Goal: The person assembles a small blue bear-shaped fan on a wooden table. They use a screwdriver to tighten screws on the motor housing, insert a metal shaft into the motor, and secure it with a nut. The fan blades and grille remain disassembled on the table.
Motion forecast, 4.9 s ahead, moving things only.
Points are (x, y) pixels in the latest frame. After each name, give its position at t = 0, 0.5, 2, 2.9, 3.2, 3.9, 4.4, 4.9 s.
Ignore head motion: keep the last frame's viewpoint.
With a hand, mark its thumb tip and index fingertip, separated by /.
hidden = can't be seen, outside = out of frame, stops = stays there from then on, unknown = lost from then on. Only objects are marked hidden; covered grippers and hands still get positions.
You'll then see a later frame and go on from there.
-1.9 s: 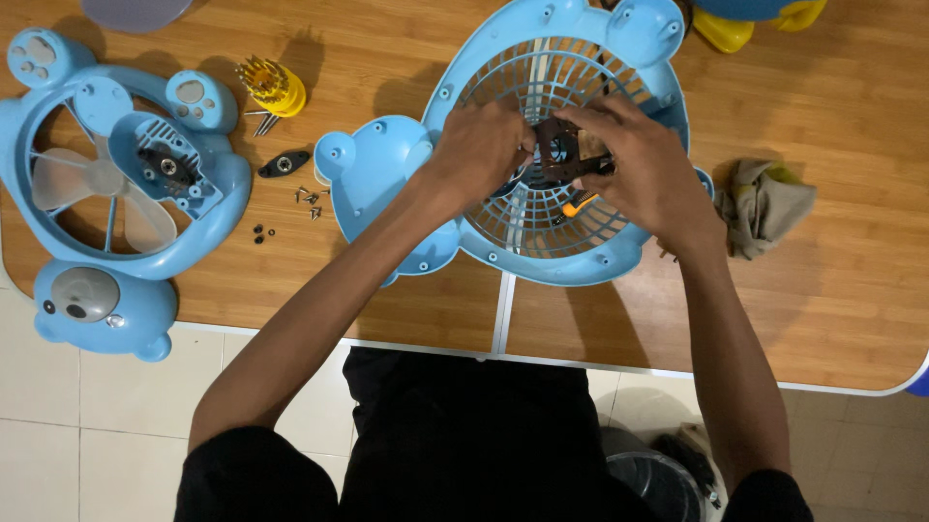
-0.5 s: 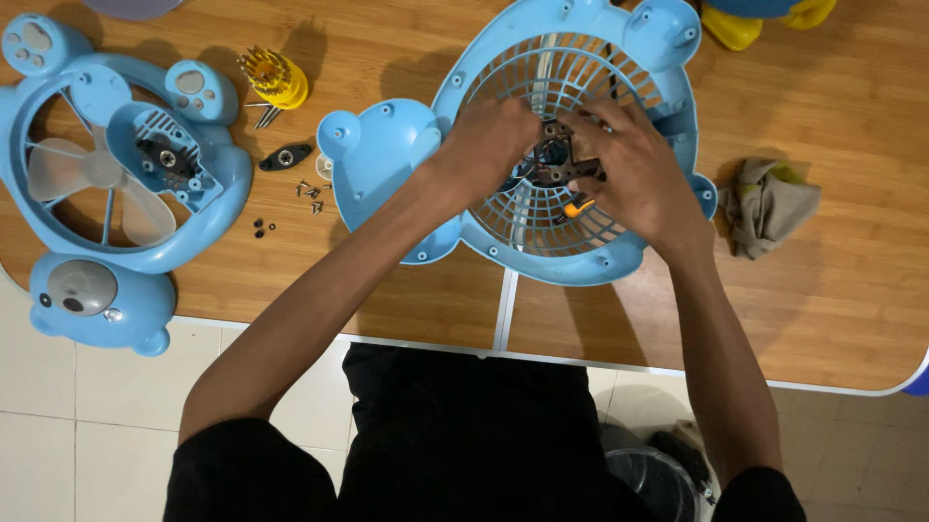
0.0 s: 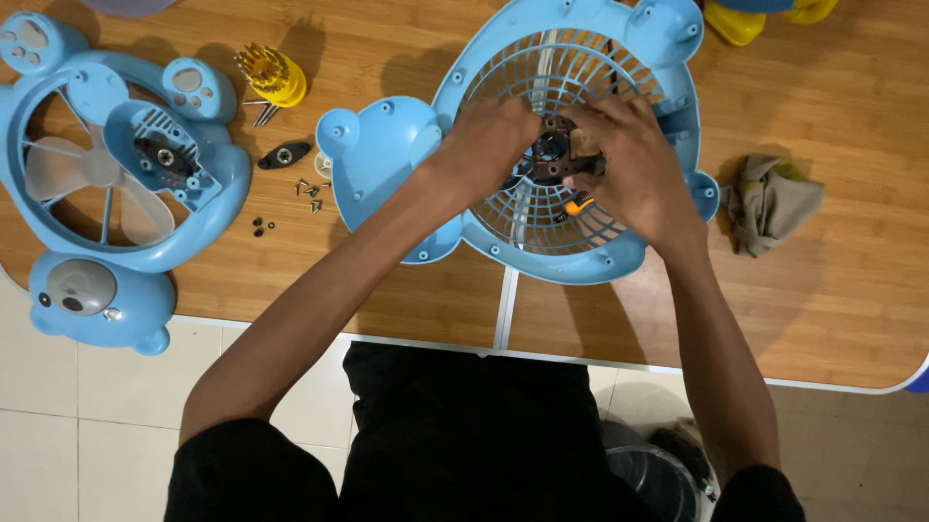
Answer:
left hand: (506, 146)/(513, 145) (513, 190)/(537, 153) (516, 186)/(524, 163) (505, 171)/(515, 130) (495, 158)/(503, 156) (482, 148)/(491, 147) (472, 153)/(487, 153) (502, 159)/(504, 157)
right hand: (568, 191)/(564, 111) (580, 188)/(571, 104) (577, 188)/(565, 111) (569, 199)/(550, 119) (572, 196)/(553, 119) (561, 196)/(558, 117) (559, 195)/(560, 113) (528, 178)/(525, 153)

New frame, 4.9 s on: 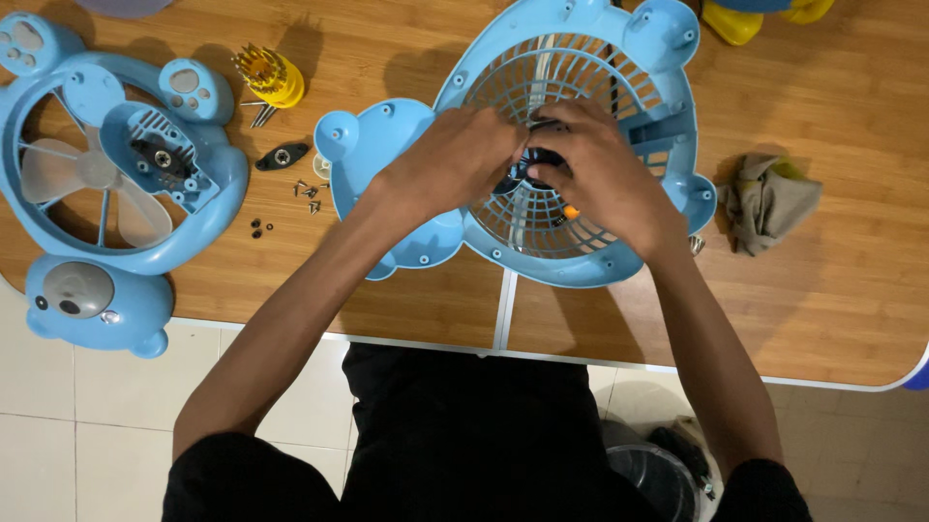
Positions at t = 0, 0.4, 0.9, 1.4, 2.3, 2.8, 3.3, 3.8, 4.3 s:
dark motor stator with coil: (546, 155) (537, 153) (530, 156) (537, 155) (576, 155) (570, 156) (573, 154) (561, 158) (548, 162)
left hand: (503, 158)/(504, 156) (480, 182)/(491, 171) (473, 133)/(487, 110) (466, 127)/(481, 113) (543, 191)/(555, 134) (538, 188)/(544, 138) (538, 191)/(547, 132) (391, 118)/(385, 99) (247, 185)/(244, 153)
right hand: (529, 177)/(526, 152) (521, 179)/(509, 164) (506, 173)/(505, 163) (518, 190)/(516, 178) (581, 192)/(580, 121) (578, 197)/(579, 120) (578, 196)/(579, 118) (445, 146)/(445, 116) (270, 187)/(261, 163)

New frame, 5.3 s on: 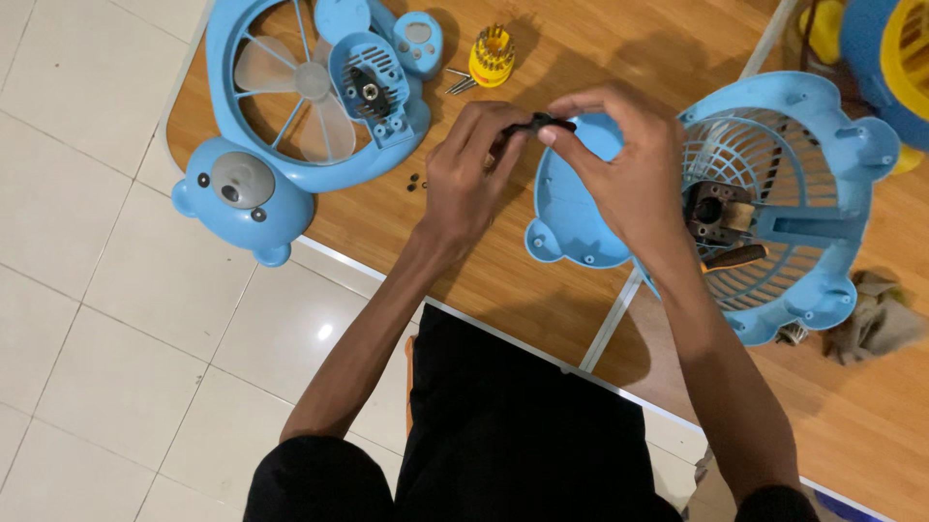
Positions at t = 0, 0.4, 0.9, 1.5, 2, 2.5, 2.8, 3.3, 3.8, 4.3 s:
dark motor stator with coil: (716, 213) (716, 213) (716, 213) (719, 215) (761, 213) (764, 214) (765, 212) (764, 211) (757, 209) (756, 207)
black oval bearing bracket: (537, 125) (598, 142) (690, 171) (688, 180) (700, 185) (702, 193) (701, 194) (695, 193) (700, 196) hidden
left hand: (528, 131)/(524, 114) (583, 148)/(583, 132) (712, 178)/(736, 138) (726, 189)/(722, 175) (735, 187)/(725, 183) (728, 202)/(721, 195) (733, 199)/(726, 194) (724, 198)/(725, 196) (737, 188)/(743, 187) (757, 218)/(732, 196)
right hand: (545, 133)/(561, 108) (616, 157)/(643, 131) (727, 204)/(757, 160) (721, 257)/(738, 185) (750, 256)/(792, 180) (749, 254)/(789, 186) (751, 254)/(789, 184) (748, 251)/(786, 182) stops

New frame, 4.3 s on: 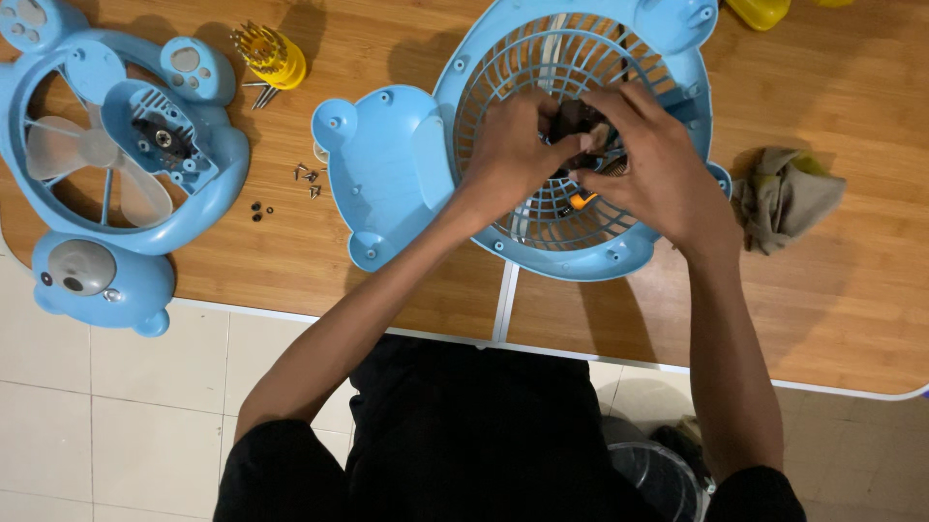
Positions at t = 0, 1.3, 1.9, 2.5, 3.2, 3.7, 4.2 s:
dark motor stator with coil: (581, 130) (563, 140) (560, 140) (560, 143) (560, 146) (559, 152) (568, 150)
left hand: (584, 142)/(558, 125) (539, 138)/(528, 104) (527, 153)/(533, 119) (499, 167)/(516, 146) (499, 155)/(517, 139) (533, 157)/(543, 113) (550, 182)/(555, 118)
right hand: (576, 186)/(583, 97) (571, 179)/(572, 102) (582, 183)/(559, 99) (580, 186)/(556, 111) (569, 189)/(557, 112) (569, 193)/(556, 119) (578, 193)/(583, 114)

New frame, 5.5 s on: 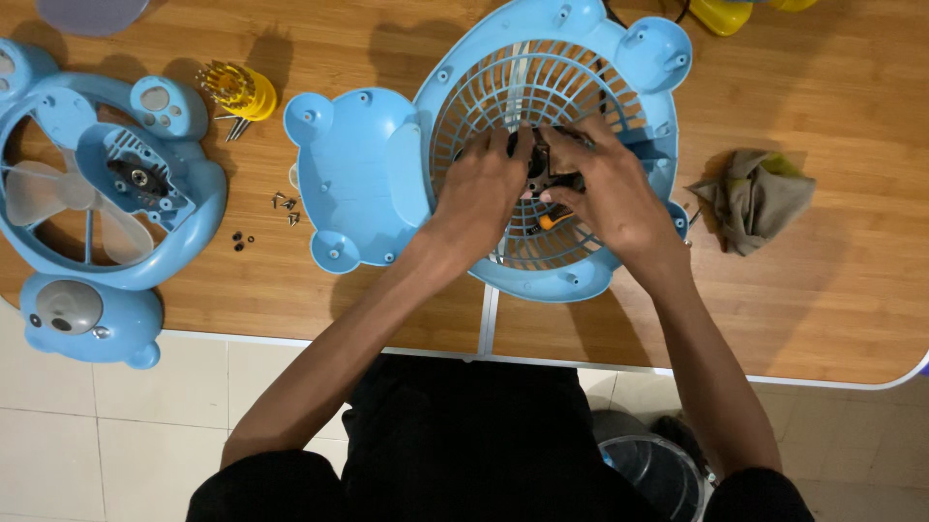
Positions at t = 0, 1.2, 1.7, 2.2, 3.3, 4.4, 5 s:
black bearing bracket with metal bushing: (139, 178) (139, 178) (139, 178) (123, 175) (134, 161) (381, 126) (518, 163)
left hand: (495, 196)/(520, 122) (470, 162)/(467, 111) (276, 198)/(262, 170) (138, 206)/(96, 178) (122, 189)/(112, 174) (336, 196)/(318, 174) (491, 171)/(499, 164)
right hand: (544, 204)/(541, 126) (501, 184)/(515, 123) (298, 197)/(282, 161) (157, 247)/(147, 218) (163, 230)/(156, 201) (335, 129)/(351, 111) (507, 167)/(508, 152)

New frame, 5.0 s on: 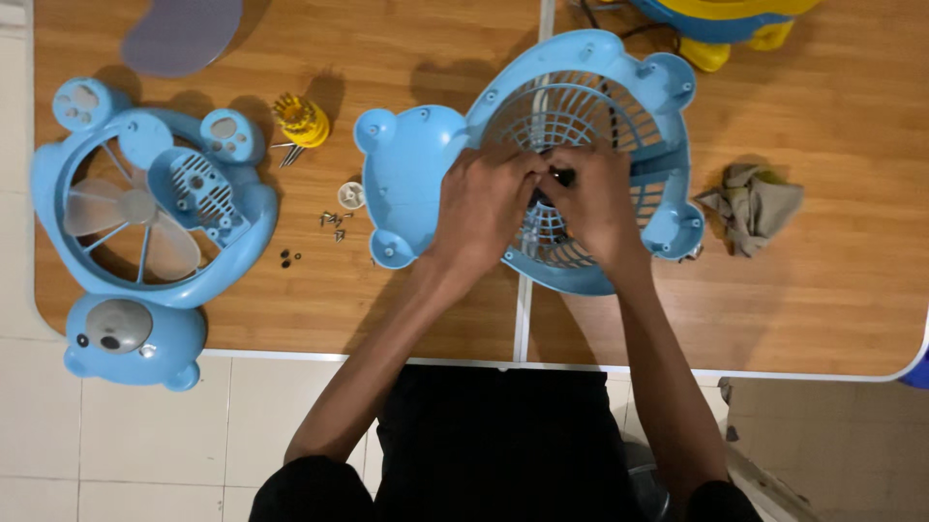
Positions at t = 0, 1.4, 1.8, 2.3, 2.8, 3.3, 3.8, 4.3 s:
black bearing bracket with metal bushing: (544, 178) (518, 174) stops
metal rotor with shaft: (692, 252) (731, 240) (776, 178) (508, 159) (295, 202) (225, 239) stops
small black washer: (286, 264) (286, 264) (286, 264) (286, 264) (286, 264) (286, 264) (266, 270) (290, 312)
left hand: (532, 176)/(539, 169) (712, 227)/(715, 215) (687, 200)/(688, 186) (467, 166)/(466, 149) (249, 214)/(240, 207) (259, 277)/(241, 255) (255, 271)/(244, 258) (266, 282)/(258, 274)
right hand: (540, 177)/(541, 164) (704, 237)/(720, 226) (742, 179)/(762, 163) (496, 166)/(546, 69) (312, 213)/(304, 124) (245, 243)/(202, 174) (243, 243)/(206, 194) (246, 241)/(208, 194)

